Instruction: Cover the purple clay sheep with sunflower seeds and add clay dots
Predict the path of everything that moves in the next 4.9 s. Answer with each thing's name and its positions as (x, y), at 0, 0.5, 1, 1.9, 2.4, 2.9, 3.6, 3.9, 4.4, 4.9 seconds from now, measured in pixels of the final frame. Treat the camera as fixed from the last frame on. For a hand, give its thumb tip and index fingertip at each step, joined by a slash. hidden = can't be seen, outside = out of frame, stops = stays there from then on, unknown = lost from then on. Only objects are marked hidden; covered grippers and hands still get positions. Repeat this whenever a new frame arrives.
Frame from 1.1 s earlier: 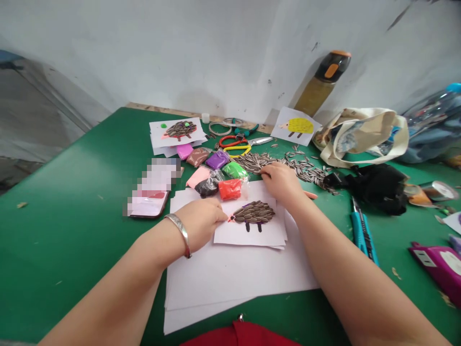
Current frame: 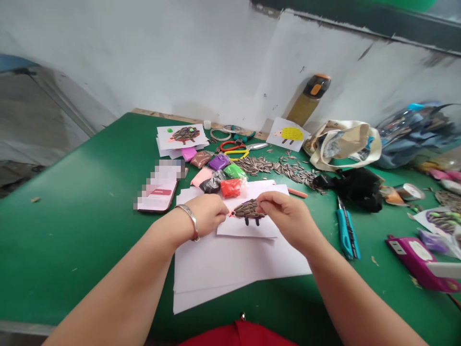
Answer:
sunflower seed: (256, 204) (235, 218) hidden hidden hidden hidden hidden hidden hidden hidden
left hand: (224, 216)/(218, 227) (225, 215)/(220, 226) (225, 214)/(222, 223) (226, 214)/(225, 223) (228, 215)/(228, 224) (227, 216)/(227, 225) (226, 216)/(225, 225) stops
right hand: (263, 203)/(256, 205) (242, 217)/(236, 221) (239, 216)/(236, 220) (240, 216)/(237, 219) stops

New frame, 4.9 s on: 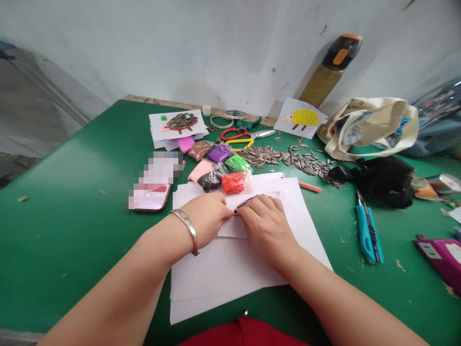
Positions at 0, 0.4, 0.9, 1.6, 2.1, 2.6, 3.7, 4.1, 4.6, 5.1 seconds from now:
sunflower seed: hidden hidden hidden hidden hidden hidden hidden (288, 179) (283, 180) (277, 180)
left hand: (228, 215)/(226, 226) (229, 216)/(227, 226) (230, 216)/(228, 226) (231, 216)/(228, 226) (231, 214)/(232, 222) (232, 215)/(231, 223) (231, 213)/(232, 221) (225, 201)/(232, 202) (233, 190)/(240, 190) (230, 186)/(235, 187)
right hand: (246, 215)/(243, 221) (246, 214)/(242, 218) (246, 214)/(243, 218) (243, 212)/(243, 219) (246, 212)/(243, 217) (247, 213)/(244, 218) (257, 206)/(253, 213) (296, 182)/(294, 183) (289, 187)/(285, 183) (285, 187)/(279, 184)

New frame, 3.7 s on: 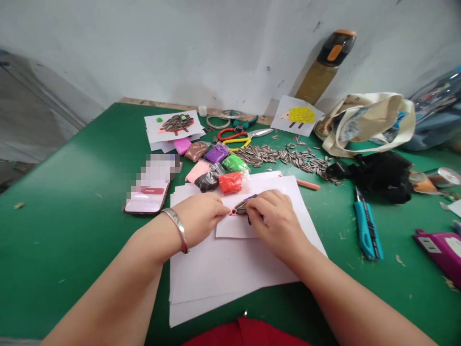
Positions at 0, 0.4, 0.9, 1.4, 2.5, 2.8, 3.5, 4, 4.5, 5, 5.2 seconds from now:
bag of red clay: (230, 183) (230, 183) (230, 183) (230, 183) (232, 182) (234, 183) (237, 185) (235, 188) (243, 187) (239, 185) (240, 184)
sunflower seed: hidden (285, 178) (280, 178) (275, 179) hidden hidden hidden hidden hidden hidden hidden
left hand: (228, 213)/(230, 221) (222, 201)/(229, 202) (230, 190)/(237, 190) (226, 186)/(232, 187) (227, 181)/(228, 175) (233, 190)/(234, 179) (231, 194)/(232, 188) (232, 192)/(235, 190) (247, 198)/(251, 182) (248, 190)/(248, 186) (248, 188)/(248, 183)
right hand: (254, 206)/(251, 213) (293, 180)/(291, 182) (287, 185)/(283, 181) (282, 185)/(277, 182) (278, 188)/(266, 186) (274, 190)/(264, 190) (271, 186)/(259, 189) (260, 195)/(239, 183) (261, 179)/(250, 180) (256, 178)/(259, 183) (258, 177)/(262, 184)

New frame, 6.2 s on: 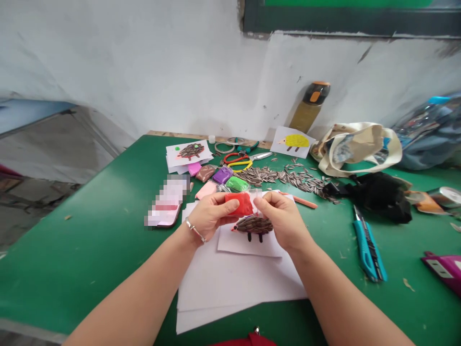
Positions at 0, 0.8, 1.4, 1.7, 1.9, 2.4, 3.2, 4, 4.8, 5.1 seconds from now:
bag of red clay: (239, 205) (238, 202) (238, 204) (240, 202) (252, 198) (247, 210) (241, 211) (242, 215) (239, 209) (238, 210)
left hand: (244, 201)/(244, 197) (245, 202)/(246, 198) (243, 200)/(243, 197) (240, 195)/(240, 191) (248, 209)/(237, 182) (254, 220)/(254, 195) (246, 219)/(246, 198) (249, 222)/(252, 202) (247, 216)/(245, 196) (246, 216)/(246, 198)
right hand: (254, 199)/(263, 211) (251, 202)/(250, 197) (256, 199)/(253, 201) (253, 201)/(256, 209) (253, 200)/(258, 209) (251, 208)/(256, 216) (252, 213)/(255, 216) (254, 216)/(252, 219) (252, 211)/(244, 213) (250, 216)/(246, 219)

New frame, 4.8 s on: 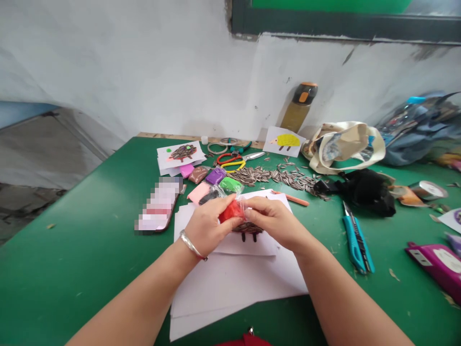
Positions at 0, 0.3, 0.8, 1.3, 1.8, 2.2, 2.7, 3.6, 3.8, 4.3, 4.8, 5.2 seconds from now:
bag of red clay: (231, 210) (230, 211) (230, 212) (232, 214) (230, 212) (230, 210) (230, 208) (220, 202) (219, 201) (222, 201) (226, 204) (222, 206)
small piece of red clay: hidden hidden hidden hidden hidden hidden (242, 209) (249, 199) (254, 201) (251, 200) (258, 197) (254, 196)
left hand: (239, 217)/(237, 197) (239, 217)/(238, 199) (236, 215)/(239, 198) (236, 215)/(240, 200) (234, 214)/(238, 199) (233, 211)/(235, 197) (236, 211)/(233, 197) (225, 204)/(222, 190) (224, 203)/(219, 189) (229, 205)/(225, 194) (230, 206)/(230, 192) (238, 202)/(232, 183)
right hand: (244, 212)/(236, 214) (242, 217)/(239, 220) (243, 213)/(239, 217) (244, 216)/(243, 225) (243, 216)/(240, 220) (242, 214)/(241, 218) (249, 210)/(247, 215) (253, 199)/(247, 200) (254, 198)/(256, 207) (254, 197)/(250, 204) (259, 194)/(257, 205) (256, 198)/(252, 191)

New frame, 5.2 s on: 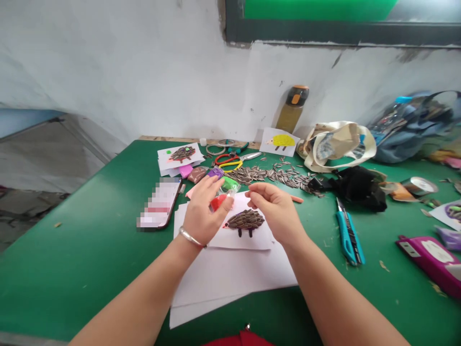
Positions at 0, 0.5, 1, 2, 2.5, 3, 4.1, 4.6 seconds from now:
left hand: (232, 198)/(227, 181) (220, 181)/(253, 185) (216, 183)/(248, 179) (231, 191)/(268, 194) (234, 190)/(263, 185) (234, 191)/(263, 187) (232, 193)/(257, 184) (232, 192)/(253, 181)
right hand: (250, 194)/(247, 188) (217, 222)/(222, 187) (218, 219)/(227, 181) (233, 203)/(238, 174) (234, 198)/(240, 172) (232, 203)/(237, 174) (225, 210)/(229, 178) unknown

